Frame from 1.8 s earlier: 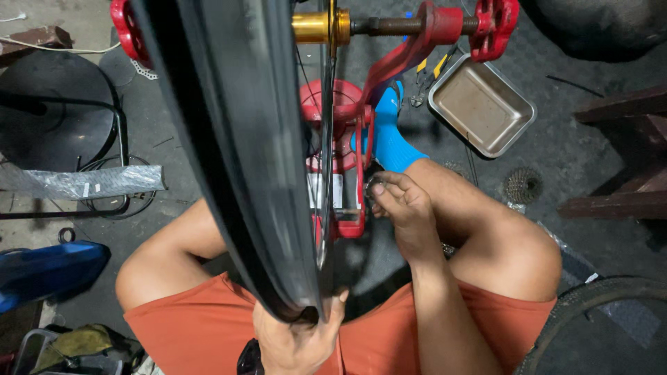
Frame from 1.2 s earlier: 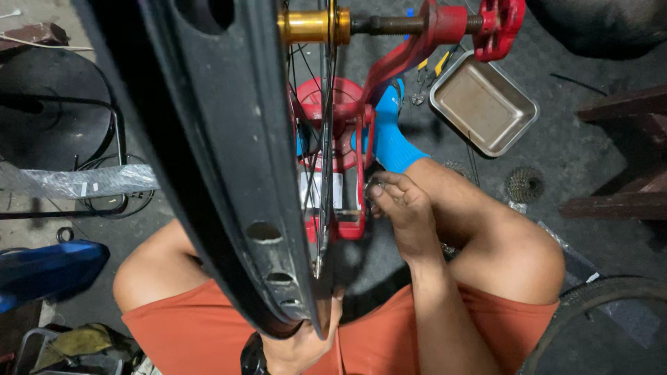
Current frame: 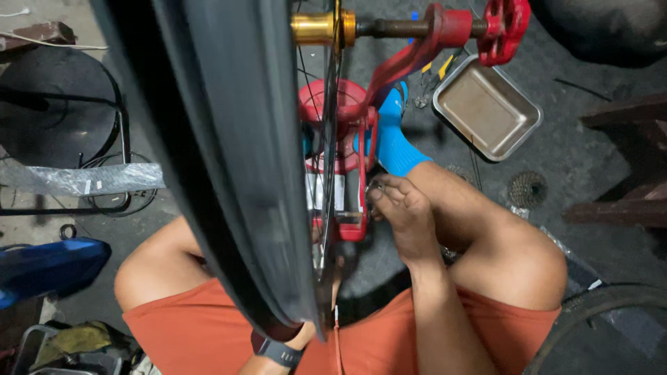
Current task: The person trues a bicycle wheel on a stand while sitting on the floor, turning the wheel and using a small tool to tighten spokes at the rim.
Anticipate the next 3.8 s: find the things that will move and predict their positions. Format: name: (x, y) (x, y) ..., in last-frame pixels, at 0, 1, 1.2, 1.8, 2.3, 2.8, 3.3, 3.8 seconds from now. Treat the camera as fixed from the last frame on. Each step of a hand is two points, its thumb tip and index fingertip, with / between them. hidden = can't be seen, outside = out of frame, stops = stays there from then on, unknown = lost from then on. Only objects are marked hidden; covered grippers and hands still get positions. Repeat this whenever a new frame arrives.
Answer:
black bicycle wheel with gold hub: (240, 146) (234, 147) (240, 148) (273, 154) (288, 155) (241, 156) stops
left hand: (337, 267)/(335, 254) (341, 271)/(339, 255) (341, 279)/(340, 262) (338, 280)/(337, 265) (335, 301)/(334, 283) (333, 283)/(330, 260) (338, 285)/(333, 268) (337, 279)/(343, 257)

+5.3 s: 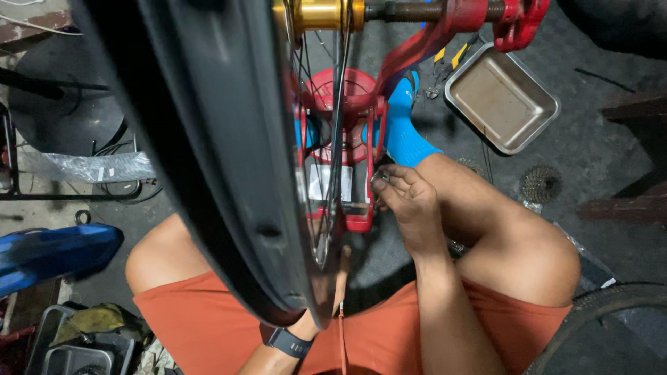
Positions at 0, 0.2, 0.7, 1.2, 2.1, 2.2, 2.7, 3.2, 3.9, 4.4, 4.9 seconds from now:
black bicycle wheel with gold hub: (231, 146) (230, 144) (240, 146) (220, 146) (233, 150) (243, 155) (460, 159) (476, 152) (474, 145) (485, 133) (506, 132)
small silver spoke wrench: (379, 178) (382, 178) (378, 178) (379, 177) (348, 189) (345, 185) (330, 191) (334, 192) (336, 185) (329, 192) (332, 190)
left hand: (350, 251)/(325, 219) (348, 259)/(331, 230) (345, 251)/(328, 223) (347, 255)/(319, 230) (344, 246)/(322, 208) (342, 244)/(319, 206) (344, 231)/(311, 194) (355, 240)/(311, 183) (346, 237)/(320, 194) (339, 230)/(300, 187) (339, 238)/(317, 197)
right hand: (378, 183)/(379, 169) (380, 182)/(380, 169) (379, 182)/(379, 168) (379, 182)/(380, 168) (345, 200)/(347, 180) (343, 198)/(345, 179) (328, 202)/(337, 184) (339, 194)/(325, 185) (363, 189)/(358, 184) (371, 198)/(362, 195) (334, 185)/(320, 187)

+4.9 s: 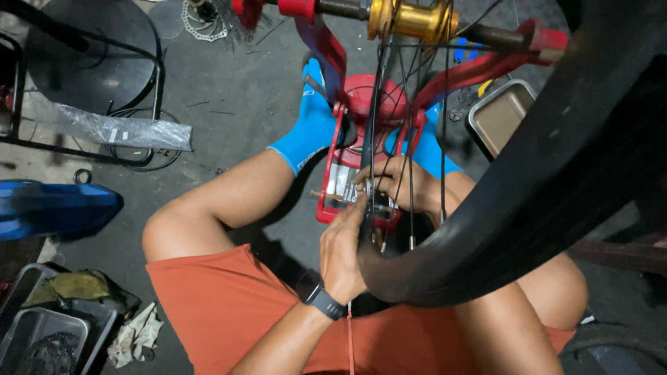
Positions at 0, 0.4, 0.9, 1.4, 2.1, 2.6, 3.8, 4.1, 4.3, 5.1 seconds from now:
black bicycle wheel with gold hub: (563, 156) (546, 153) (363, 146) (303, 126) (289, 121) (266, 111) (273, 116) (273, 117) (283, 122) (265, 116)
small silver spoke wrench: (365, 187) (385, 179) (378, 181) (370, 184) (369, 178) (366, 180) (384, 161) (376, 184) (374, 185) (374, 178)
left hand: (376, 234)/(360, 191) (387, 240)/(364, 195) (378, 228)/(364, 193) (378, 221)/(365, 187) (380, 223)/(363, 195) (376, 225)/(361, 192) (398, 244)/(369, 201) (389, 228)/(369, 191) (389, 220)/(370, 188) (379, 224)/(363, 193)
right hand: (368, 183)/(352, 183) (384, 181)/(396, 176) (375, 190)/(373, 179) (367, 190)/(360, 174) (372, 183)/(368, 175) (369, 186)/(362, 173) (374, 172)/(381, 156) (373, 198)/(374, 176) (368, 200)/(368, 177) (374, 181)/(368, 169)

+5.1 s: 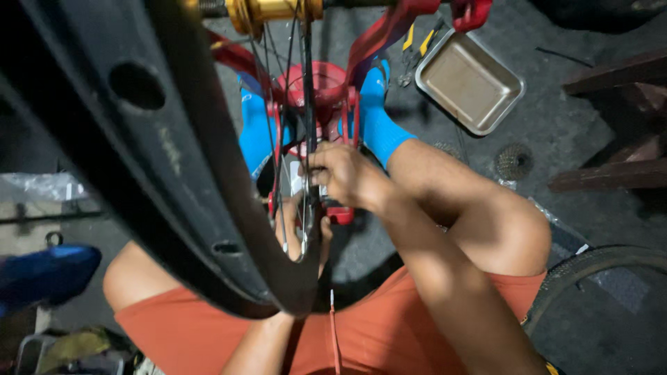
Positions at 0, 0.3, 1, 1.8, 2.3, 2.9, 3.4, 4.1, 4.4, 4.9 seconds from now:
black bicycle wheel with gold hub: (167, 146) (162, 150) (168, 146) (147, 152) (150, 151) (163, 152) (171, 152) (151, 152) (168, 148) (148, 146)
small silver spoke wrench: (311, 175) (311, 183) (308, 174) (306, 179) (307, 179) (318, 159) (314, 183) (303, 187) (309, 176) (308, 180)
left hand: (323, 220)/(297, 194) (320, 221)/(283, 189) (321, 219)/(297, 193) (317, 217)/(294, 194) (317, 223)/(293, 189) (334, 235)/(297, 204) (326, 219)/(285, 191) (318, 222)/(286, 194) (324, 222)/(291, 194) (322, 226)/(288, 189)
right hand: (312, 178)/(301, 167) (314, 195)/(308, 177) (317, 176)/(300, 164) (310, 182)/(306, 174) (318, 180)/(298, 169) (313, 176)/(316, 156) (307, 201)/(310, 179) (307, 187)/(297, 179) (310, 189)/(303, 181) (306, 191)/(291, 186)

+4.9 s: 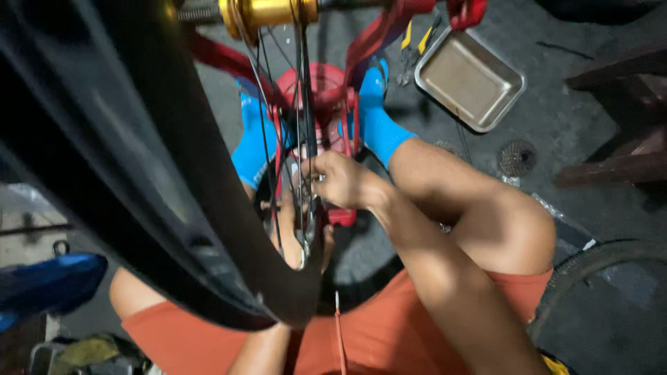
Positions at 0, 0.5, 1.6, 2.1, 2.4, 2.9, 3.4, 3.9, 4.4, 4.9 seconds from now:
black bicycle wheel with gold hub: (151, 146) (172, 148) (153, 150) (151, 148) (159, 149) (180, 150) (151, 149) (167, 149) (161, 150) (146, 144)
small silver spoke wrench: (312, 178) (307, 183) (305, 182) (331, 160) (317, 179) (316, 177) (312, 180) (319, 179) (315, 181) (317, 176)
left hand: (325, 224)/(291, 188) (325, 221)/(293, 189) (330, 228)/(301, 203) (332, 222)/(302, 191) (330, 215)/(302, 191) (327, 221)/(310, 193) (329, 219)/(288, 188) (326, 218)/(299, 185) (326, 220)/(292, 187) (325, 216)/(308, 195)
right hand: (309, 189)/(295, 184) (310, 186)/(297, 178) (305, 179)/(294, 180) (325, 172)/(330, 152) (314, 195)/(310, 170) (320, 182)/(307, 172) (319, 184)/(303, 176) (315, 191)/(305, 179) (316, 194)/(310, 173) (308, 190)/(310, 176)

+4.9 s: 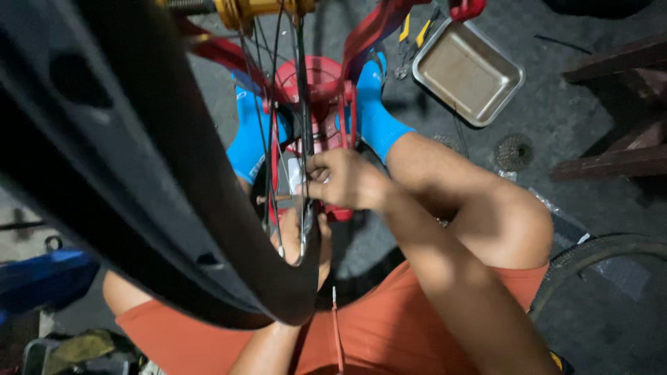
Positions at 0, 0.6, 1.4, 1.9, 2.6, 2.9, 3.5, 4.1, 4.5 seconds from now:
black bicycle wheel with gold hub: (141, 146) (137, 147) (151, 150) (144, 146) (173, 147) (158, 147) (151, 149) (156, 147) (182, 152)
small silver spoke wrench: (314, 177) (310, 179) (313, 182) (314, 178) (307, 179) (312, 182) (301, 172) (316, 177) (309, 182)
left hand: (322, 217)/(305, 196) (322, 222)/(298, 197) (329, 221)/(293, 192) (321, 222)/(287, 185) (322, 219)/(296, 193) (324, 220)/(295, 189) (330, 231)/(295, 204) (329, 220)/(295, 192) (326, 219)/(292, 196)
right hand: (305, 191)/(307, 177) (315, 181)/(306, 178) (311, 197)/(309, 177) (315, 188)/(300, 173) (314, 181)/(310, 178) (311, 196)/(305, 179) (301, 175)/(292, 177) (318, 192)/(318, 167) (306, 197)/(312, 178)

